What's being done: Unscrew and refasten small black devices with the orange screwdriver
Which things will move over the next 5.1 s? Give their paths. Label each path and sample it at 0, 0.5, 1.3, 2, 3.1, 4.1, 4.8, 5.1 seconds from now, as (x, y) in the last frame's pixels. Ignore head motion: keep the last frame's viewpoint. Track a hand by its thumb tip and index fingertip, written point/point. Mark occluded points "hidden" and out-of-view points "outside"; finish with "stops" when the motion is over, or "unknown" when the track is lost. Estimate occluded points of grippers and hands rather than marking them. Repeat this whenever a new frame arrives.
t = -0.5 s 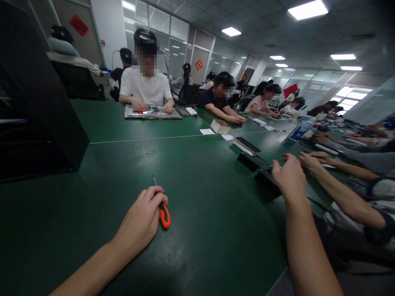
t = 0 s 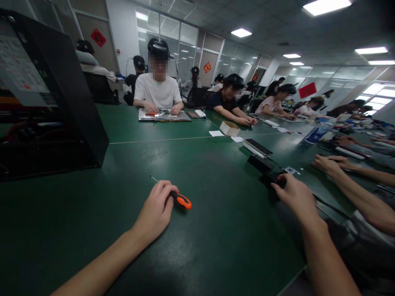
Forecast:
orange and black screwdriver: (173, 194) (173, 194) (204, 177) (222, 180) (186, 174) (204, 170) (203, 177) (201, 177)
black device body with green circuit board: (273, 182) (178, 212) (184, 208) (183, 208) (180, 205) (180, 196) (183, 200) (183, 203)
flat black device cover: (273, 178) (178, 209) (183, 206) (183, 205) (179, 201) (179, 193) (182, 198) (182, 200)
left hand: (171, 195)/(179, 195) (169, 193)/(178, 185) (183, 208)/(186, 186) (189, 210)/(191, 199) (182, 206)/(179, 184) (186, 203)/(166, 178) (188, 212)/(173, 181) (187, 210)/(173, 182)
right hand: (273, 184)/(276, 181) (185, 220)/(180, 194) (214, 173)/(209, 172) (236, 174)/(225, 172) (180, 171)/(176, 162) (206, 172)/(205, 172) (200, 172)/(198, 174) (193, 174)/(201, 175)

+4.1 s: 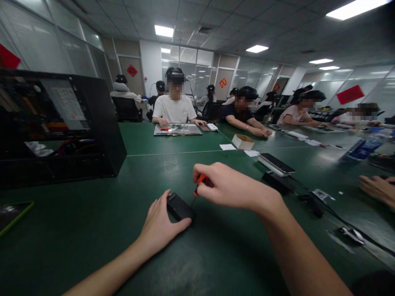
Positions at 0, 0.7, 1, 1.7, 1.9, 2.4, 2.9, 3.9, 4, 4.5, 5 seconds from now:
orange and black screwdriver: (198, 187) (198, 194) (196, 194) (192, 196) (189, 203) (195, 192) (188, 190) (185, 183) (188, 181) (183, 184) (180, 188)
black device body with green circuit board: (180, 210) (181, 216) (182, 218) (179, 220) (179, 221) (181, 219) stops
flat black device cover: (180, 207) (181, 213) (182, 216) (180, 217) (179, 219) (181, 216) stops
left hand: (186, 219)/(170, 191) (186, 229)/(175, 194) (185, 227)/(175, 196) (183, 225)/(175, 196) (183, 225)/(176, 195) (183, 226)/(174, 196) stops
right hand: (200, 189)/(198, 189) (193, 189)/(191, 190) (185, 191)/(194, 192) (188, 200)/(179, 193) (191, 208)/(170, 195) (189, 190)/(191, 185) (184, 187)/(187, 183) (177, 173)/(180, 173) (182, 170)/(185, 170) (177, 176)/(176, 170) (177, 184)/(173, 181)

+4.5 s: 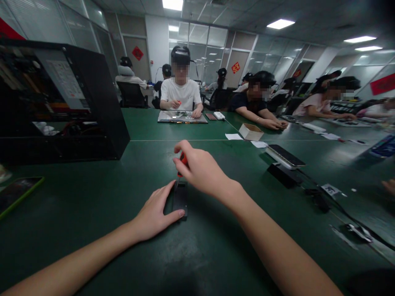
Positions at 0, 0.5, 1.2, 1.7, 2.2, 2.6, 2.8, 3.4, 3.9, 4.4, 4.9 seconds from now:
orange and black screwdriver: (181, 169) (177, 171) (191, 181) (186, 177) (180, 188) (181, 192) (187, 202) (220, 198) (211, 200) (211, 200) (209, 203)
black device body with green circuit board: (180, 201) (180, 201) (180, 202) (179, 200) (175, 210) (170, 215) (171, 220) (176, 212) (174, 213) stops
flat black device cover: (180, 198) (180, 199) (180, 200) (179, 198) (175, 208) (169, 212) (171, 217) (176, 211) stops
left hand: (183, 210)/(177, 181) (182, 210)/(176, 181) (181, 211)/(178, 183) (182, 213)/(173, 180) (180, 234)/(179, 186) (175, 225)/(174, 207) (181, 236)/(179, 216) (183, 225)/(190, 211) (185, 224)/(189, 207) stops
right hand: (175, 160)/(175, 154) (174, 167)/(170, 164) (177, 184)/(170, 185) (179, 179)/(184, 176) (175, 187)/(170, 177) (178, 193)/(184, 192) (186, 207)/(196, 206) (219, 204)/(217, 209) (212, 207)/(210, 210) (211, 207)/(210, 212) (208, 210)/(206, 210)

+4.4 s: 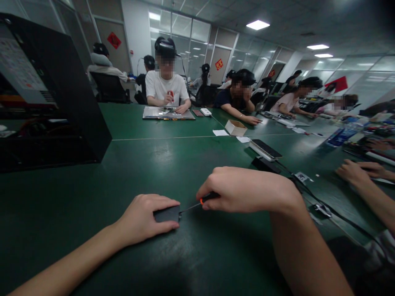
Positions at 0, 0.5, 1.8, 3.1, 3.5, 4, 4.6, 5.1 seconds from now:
orange and black screwdriver: (205, 199) (203, 202) (204, 198) (200, 219) (206, 209) (207, 214) (203, 212) (207, 208)
black device body with green circuit board: (167, 215) (167, 217) (169, 217) (166, 212) (173, 204) (173, 203) (172, 200) (174, 200)
flat black device cover: (167, 214) (167, 216) (169, 215) (166, 210) (172, 202) (172, 200) stops
left hand: (178, 226)/(181, 206) (177, 226)/(180, 206) (179, 225)/(179, 207) (176, 218)/(176, 199) (176, 207)/(178, 190) (175, 206)/(177, 194) (175, 205)/(175, 191) (176, 205)/(177, 189)
right hand: (206, 207)/(205, 211) (203, 209)/(201, 209) (203, 208)/(198, 211) (196, 222)/(193, 221) (200, 212)/(196, 211) (204, 216)/(199, 213) (198, 216)/(196, 214) (201, 211)/(199, 207)

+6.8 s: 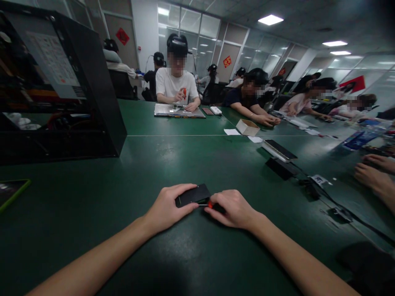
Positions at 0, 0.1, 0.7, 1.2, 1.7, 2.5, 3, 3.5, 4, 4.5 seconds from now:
orange and black screwdriver: (213, 206) (214, 205) (212, 205) (210, 205) (208, 207) (209, 187) (202, 195) stops
black device body with green circuit board: (193, 197) (194, 197) (195, 201) (194, 201) (190, 202) (190, 202) (185, 205) (222, 200) (267, 143) (262, 150)
flat black device cover: (193, 194) (193, 194) (193, 197) (192, 196) (190, 188) (176, 188) (177, 185) (174, 182) (176, 187) (174, 183)
left hand: (197, 205)/(197, 186) (197, 205)/(197, 186) (196, 205)/(200, 189) (195, 204)/(199, 192) (191, 192)/(194, 187) (170, 180)/(176, 177) (174, 181)/(175, 184) (172, 175)/(173, 172) (175, 180)/(178, 177) (175, 180)/(176, 176)
right hand: (207, 210)/(211, 207) (209, 210)/(213, 206) (206, 213)/(211, 206) (203, 213)/(209, 207) (203, 213)/(209, 211) (211, 192)/(206, 191) (187, 217)/(182, 191) (219, 208)/(221, 189) (264, 142)/(270, 135) (258, 142)/(260, 139)

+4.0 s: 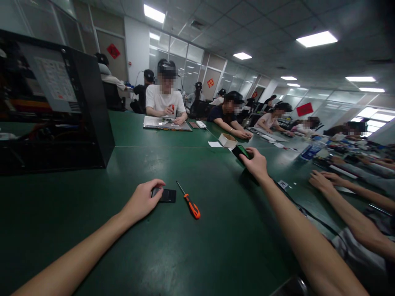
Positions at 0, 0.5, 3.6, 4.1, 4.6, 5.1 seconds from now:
black device body with green circuit board: (243, 155) (239, 161) hidden (235, 166) stops
left hand: (164, 189)/(167, 186) (164, 189)/(165, 186) (167, 194)/(170, 193) (168, 196)/(172, 196) stops

